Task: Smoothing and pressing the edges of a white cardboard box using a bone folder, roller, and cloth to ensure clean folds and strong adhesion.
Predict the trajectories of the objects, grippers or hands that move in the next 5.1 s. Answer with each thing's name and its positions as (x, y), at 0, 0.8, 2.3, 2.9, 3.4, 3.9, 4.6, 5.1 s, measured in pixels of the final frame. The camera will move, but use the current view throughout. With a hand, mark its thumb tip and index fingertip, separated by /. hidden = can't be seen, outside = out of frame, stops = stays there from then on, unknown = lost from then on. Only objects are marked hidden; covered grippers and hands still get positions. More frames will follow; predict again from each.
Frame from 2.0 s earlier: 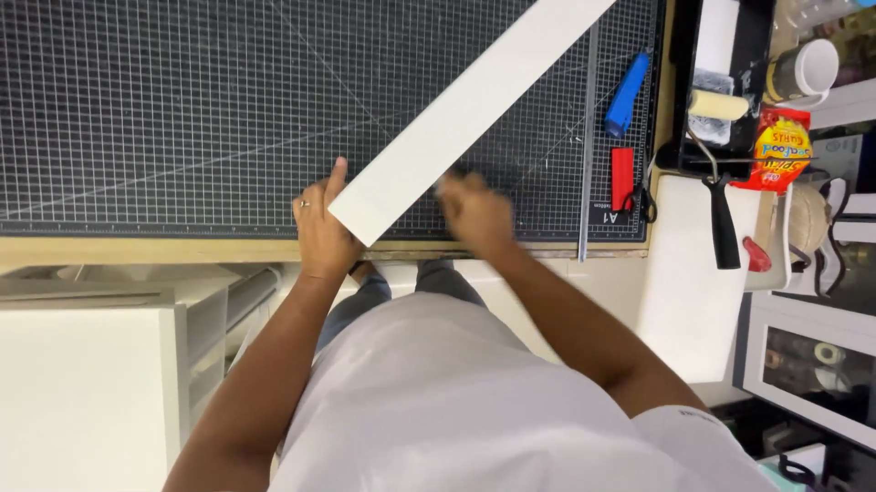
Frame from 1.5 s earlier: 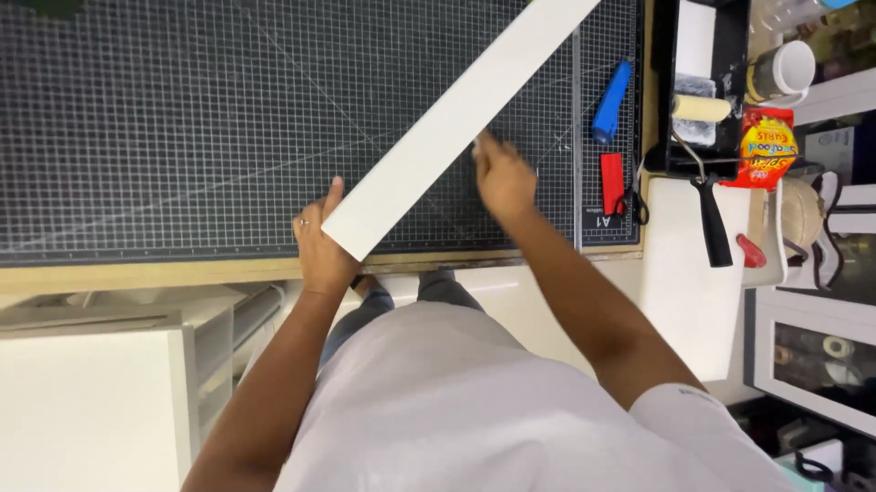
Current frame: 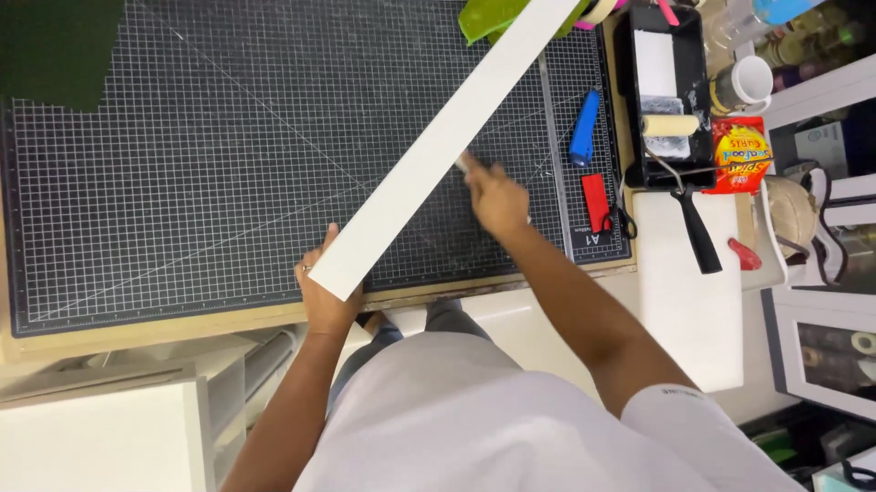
white square cardboard box lid: (452, 133) (454, 157) (422, 149) (381, 178) (372, 179) (387, 175) (381, 184) (379, 189)
white bone folder: (464, 164) (500, 143) (423, 223) (404, 232) (379, 269) (369, 271) (378, 272) (365, 275)
left hand: (350, 267)/(330, 229) (361, 262)/(333, 226) (356, 257)/(337, 238) (340, 233)/(321, 206) (336, 230)/(335, 225) (339, 231)/(333, 221) (344, 226)/(336, 211) (343, 234)/(333, 215)
right hand: (467, 181)/(462, 161) (487, 149)/(483, 147) (427, 249)/(416, 222) (417, 265)/(405, 249) (391, 288)/(371, 259) (391, 288)/(366, 262) (389, 291)/(372, 257) (386, 291)/(360, 264)

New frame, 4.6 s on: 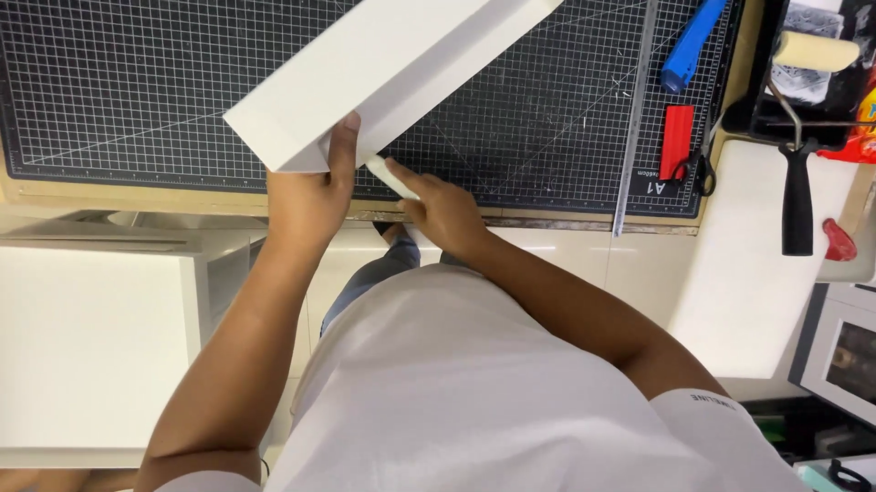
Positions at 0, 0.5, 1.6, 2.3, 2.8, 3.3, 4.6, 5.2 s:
white square cardboard box lid: (400, 57) (398, 65) (397, 60) (395, 59) (394, 61) (393, 55) (413, 40) (432, 36)
white bone folder: (393, 179) (377, 180) (399, 169) (390, 172) (383, 178) (417, 159) (539, 28) (548, 18)
left hand: (343, 108)/(338, 86) (345, 119)/(335, 92) (347, 115)/(342, 94) (346, 116)/(352, 130) (345, 114)/(352, 124) (346, 105)/(353, 124) (345, 119)/(331, 82) (353, 132)/(341, 114)
right hand: (402, 203)/(388, 161) (399, 202)/(373, 165) (412, 191)/(394, 157) (408, 192)/(393, 153) (404, 194)/(386, 157) (424, 174)/(417, 141) (531, 67)/(539, 33) (552, 33)/(552, 17)

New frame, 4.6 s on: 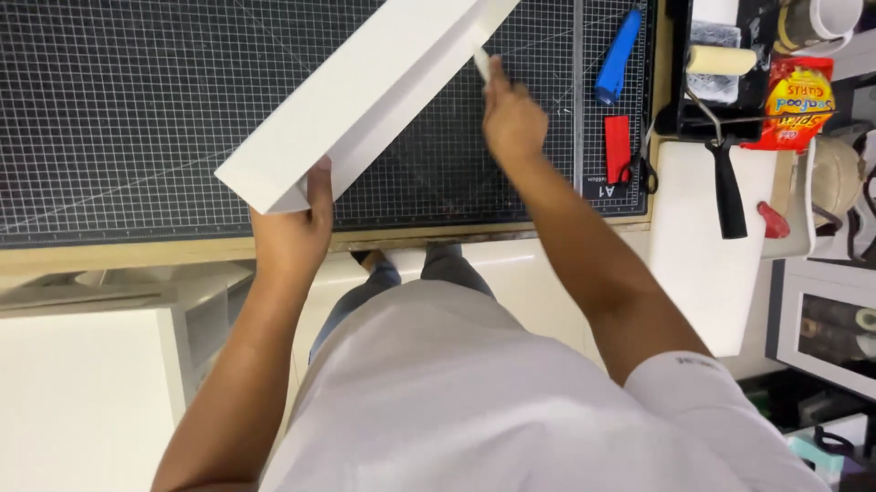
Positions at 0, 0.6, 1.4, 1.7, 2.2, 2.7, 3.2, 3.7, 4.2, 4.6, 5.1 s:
white square cardboard box lid: (372, 93) (389, 87) (398, 77) (371, 56) (339, 76) (336, 76) stops
white bone folder: (485, 70) (491, 61) (416, 150) (396, 174) (458, 177) (521, 63) (523, 34) (536, 24) (508, 70) (518, 18) (511, 37)
left hand: (316, 166)/(301, 135) (325, 176)/(312, 162) (320, 170)/(322, 177) (309, 157)/(307, 152) (318, 195)/(328, 227) (382, 171)/(373, 127) stops
right hand: (482, 103)/(485, 74) (497, 74)/(496, 59) (413, 178)/(412, 146) (404, 197)/(398, 175) (471, 198)/(462, 182) (521, 84)/(514, 64) (531, 42)/(525, 28) (536, 40)/(536, 24) (500, 72)/(507, 52) (523, 50)/(513, 38) (521, 63)/(517, 27)

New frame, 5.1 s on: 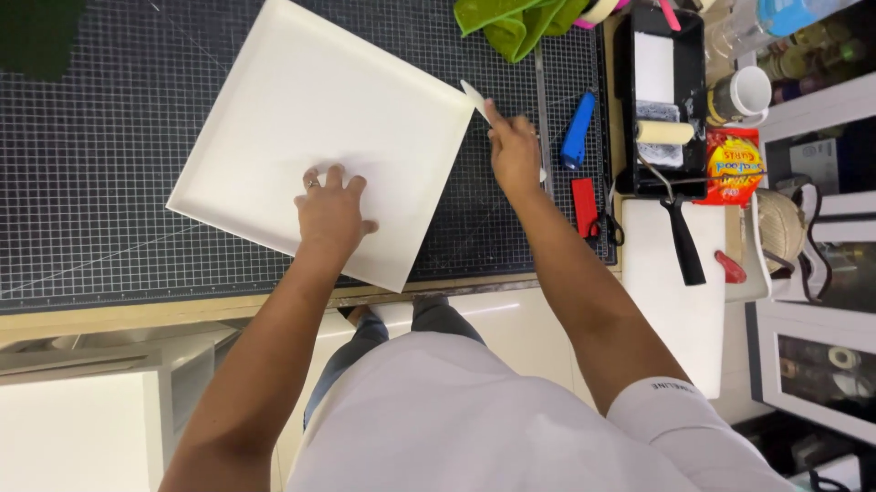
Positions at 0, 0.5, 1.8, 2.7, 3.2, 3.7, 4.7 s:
white square cardboard box lid: (326, 146) (327, 149) (327, 154) (325, 165) (321, 178) (321, 177) (347, 186)
white bone folder: (485, 109) (503, 99) (478, 116) (490, 230) (514, 182) (503, 168) (493, 111)
left hand: (369, 226)/(359, 189) (369, 224)/(357, 187) (364, 221)/(360, 189) (348, 284)/(363, 266) (448, 220)/(451, 195) (450, 213)/(449, 194) (429, 197)/(426, 162)
right hand: (494, 131)/(489, 102) (501, 129)/(505, 96) (495, 145)/(485, 114) (496, 252)/(494, 221) (516, 210)/(522, 180) (502, 195)/(510, 167) (511, 116)/(494, 99)

